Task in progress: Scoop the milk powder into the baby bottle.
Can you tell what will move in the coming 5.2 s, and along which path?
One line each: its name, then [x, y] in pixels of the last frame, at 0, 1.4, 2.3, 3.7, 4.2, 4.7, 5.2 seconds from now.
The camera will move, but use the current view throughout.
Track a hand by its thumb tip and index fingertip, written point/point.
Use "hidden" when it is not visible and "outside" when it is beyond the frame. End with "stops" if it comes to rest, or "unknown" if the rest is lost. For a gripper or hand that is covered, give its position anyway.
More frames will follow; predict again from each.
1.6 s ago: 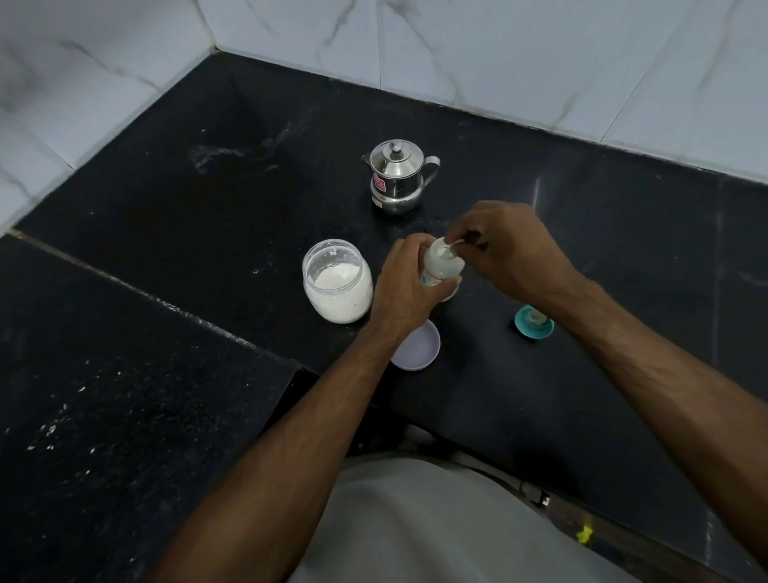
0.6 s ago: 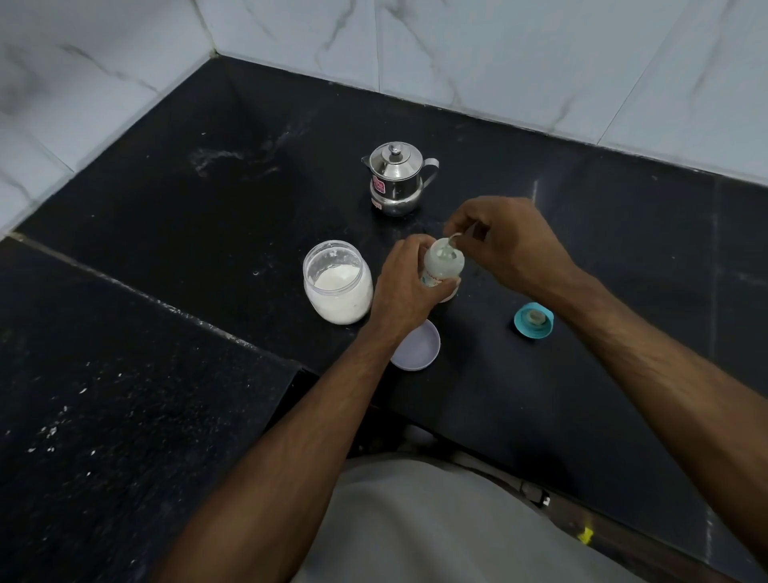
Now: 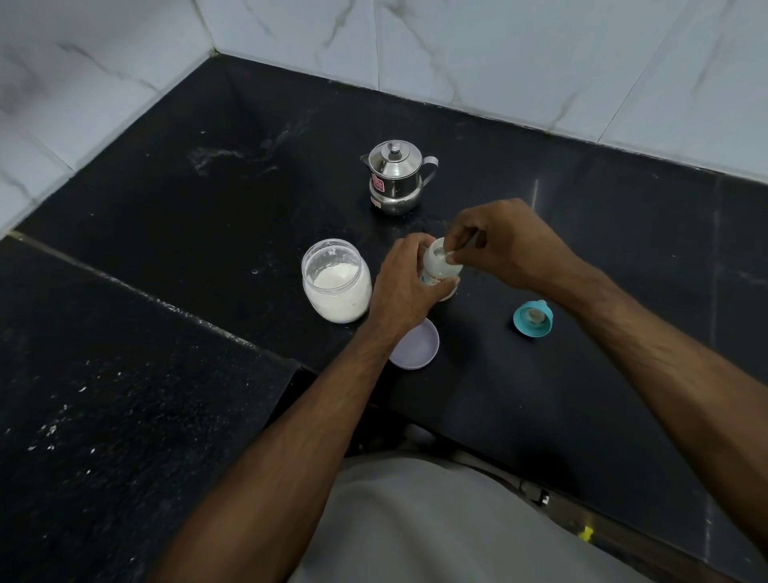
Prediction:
pale green measuring scoop: [446, 251] [451, 224] [325, 268] [321, 276] [326, 281] stops
left hand: [459, 280]/[436, 246] [447, 299]/[412, 260] [429, 320]/[402, 296] [420, 306]/[394, 291] [436, 291]/[411, 261] [466, 274]/[430, 236] [466, 273]/[441, 243]
right hand: [452, 258]/[449, 248] [481, 202]/[486, 192] [338, 248]/[337, 241] [331, 256]/[332, 255] [411, 203]/[410, 207] [488, 195]/[482, 207] [448, 171]/[455, 167]

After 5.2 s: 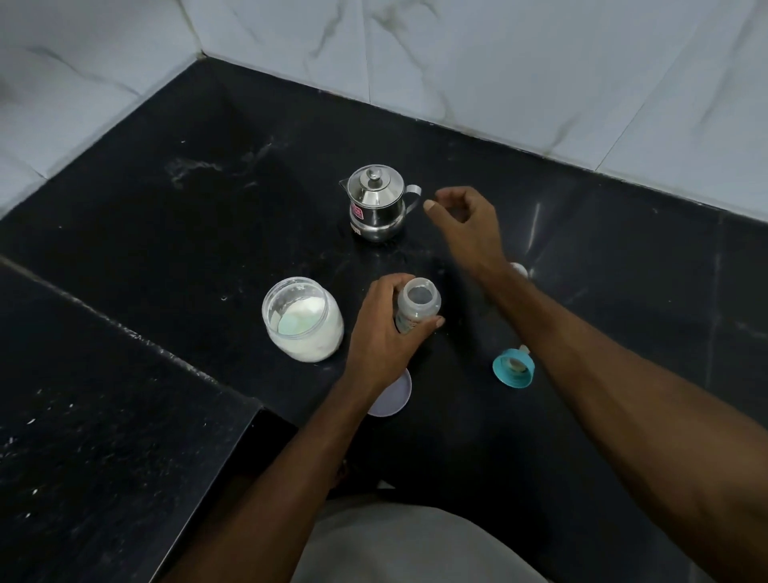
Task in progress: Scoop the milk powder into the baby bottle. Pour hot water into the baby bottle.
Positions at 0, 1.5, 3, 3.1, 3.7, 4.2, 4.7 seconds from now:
small steel kettle: [377, 203] [429, 199] [485, 245] [484, 246] [483, 249] [484, 245] [484, 242]
right hand: [427, 203]/[436, 198] [452, 161]/[479, 181] [468, 211]/[512, 215] [464, 212]/[509, 216] [457, 221]/[499, 224] [460, 219]/[504, 218] [460, 217]/[509, 217]

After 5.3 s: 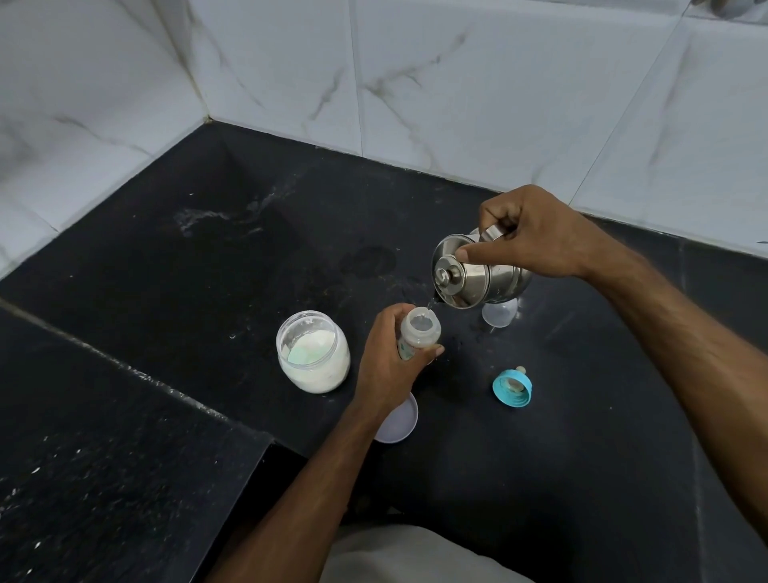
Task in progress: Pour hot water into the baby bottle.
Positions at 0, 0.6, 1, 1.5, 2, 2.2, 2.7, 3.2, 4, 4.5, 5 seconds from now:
small steel kettle: [479, 269] [475, 269] [475, 268] [470, 271] [469, 272] [469, 272] [468, 272] [469, 272] [466, 281] [467, 277] [410, 230]
right hand: [456, 249]/[498, 248] [455, 252]/[496, 248] [453, 251]/[497, 247] [449, 255]/[492, 248] [447, 256]/[490, 250] [447, 257]/[490, 251] [446, 256]/[491, 249] [446, 258]/[488, 251] [444, 267]/[485, 262] [469, 241]/[506, 256] [431, 206]/[450, 223]

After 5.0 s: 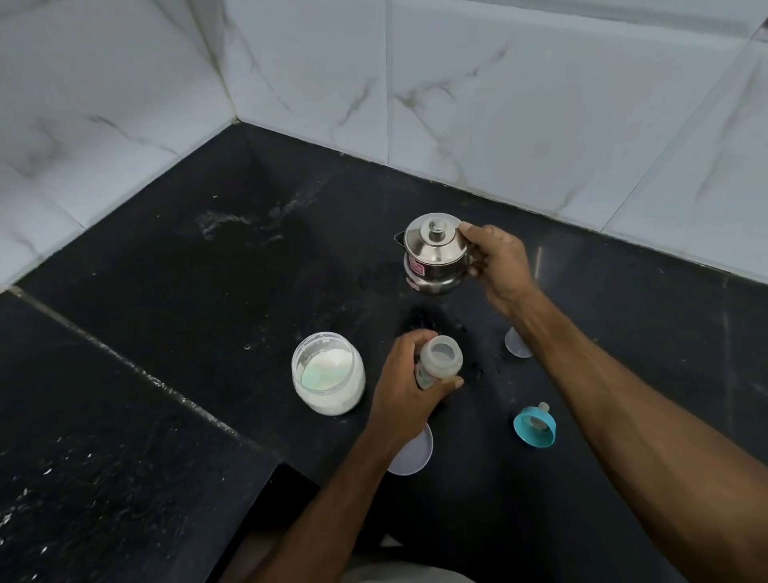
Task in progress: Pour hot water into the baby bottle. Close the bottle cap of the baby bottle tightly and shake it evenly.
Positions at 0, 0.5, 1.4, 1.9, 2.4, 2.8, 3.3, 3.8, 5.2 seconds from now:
small steel kettle: [436, 252] [395, 253] stops
teal screw ring with nipple: [535, 426] [535, 426] [535, 426] [535, 426] [535, 426] [529, 419] [488, 334] [443, 345] [442, 348]
right hand: [458, 228]/[478, 248] [411, 232]/[422, 241] [435, 218]/[436, 230] [515, 289]/[502, 300] [523, 383]/[557, 387] [526, 391]/[544, 394] [495, 332]/[503, 314] [435, 368]/[449, 317] [431, 372]/[446, 313]

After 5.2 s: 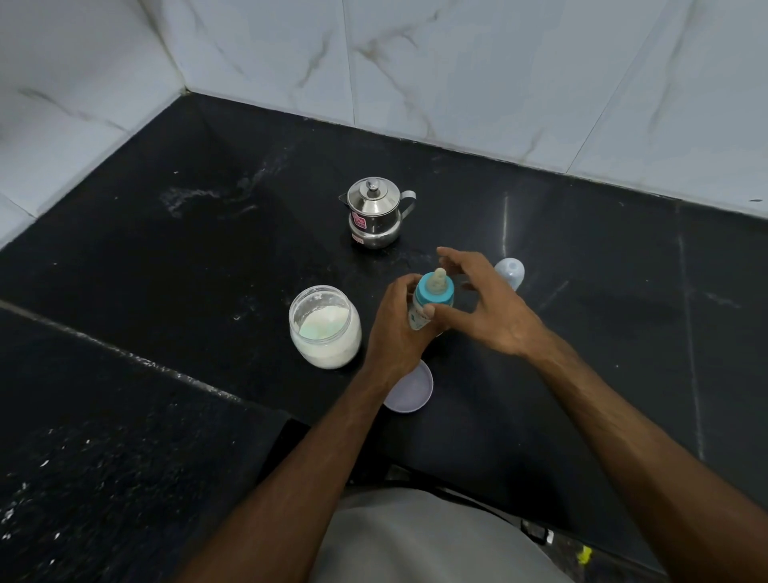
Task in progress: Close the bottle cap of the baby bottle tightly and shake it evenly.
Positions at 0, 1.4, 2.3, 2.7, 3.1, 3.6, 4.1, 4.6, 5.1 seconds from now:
right hand: [427, 311]/[435, 255] [421, 311]/[439, 274] [418, 311]/[426, 262] [423, 311]/[429, 263] [422, 312]/[430, 264] [426, 312]/[425, 266] [424, 306]/[427, 270] [420, 309]/[428, 271] [415, 303]/[435, 277]

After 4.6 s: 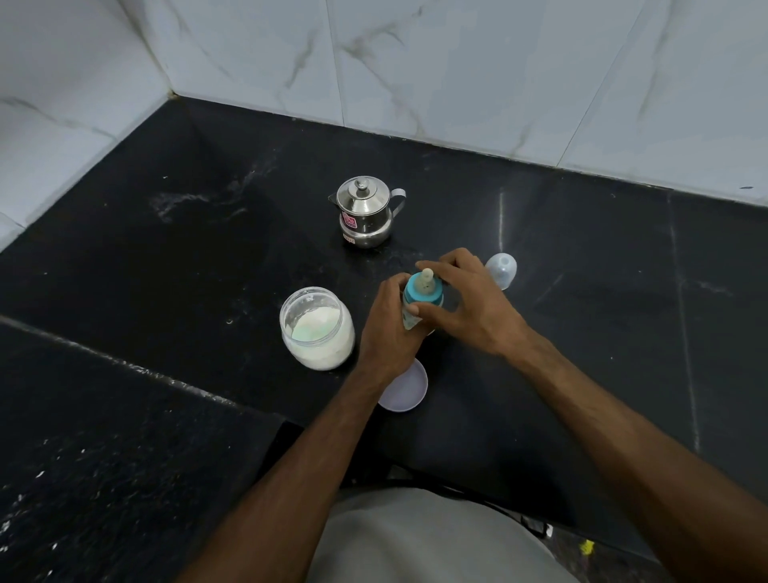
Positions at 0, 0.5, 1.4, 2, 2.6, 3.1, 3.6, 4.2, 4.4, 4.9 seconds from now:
clear baby bottle: [418, 313] [418, 313] [419, 314] [419, 314] [419, 319] [420, 317] [423, 317] [432, 320] [447, 272] [437, 326]
teal screw ring with nipple: [424, 286] [424, 286] [424, 290] [420, 296] [422, 297] [422, 295] [430, 288] [441, 264] [485, 223] [441, 268]
clear dome bottle cap: [500, 270] [500, 270] [498, 269] [428, 276] [424, 284] [424, 282] [434, 272] [444, 248] [496, 209] [443, 250]
left hand: [436, 316]/[413, 281] [436, 313]/[414, 281] [437, 319]/[411, 280] [444, 317]/[413, 280] [426, 319]/[411, 283] [427, 316]/[410, 281] [421, 326]/[407, 291] [391, 328]/[395, 316] stops
right hand: [411, 309]/[418, 271] [406, 303]/[426, 276] [488, 275]/[504, 243] [421, 292]/[430, 253] [411, 320]/[429, 257] [407, 317]/[423, 256] [416, 309]/[435, 243] [431, 289]/[450, 222] [465, 240]/[500, 194] [433, 298]/[447, 224]

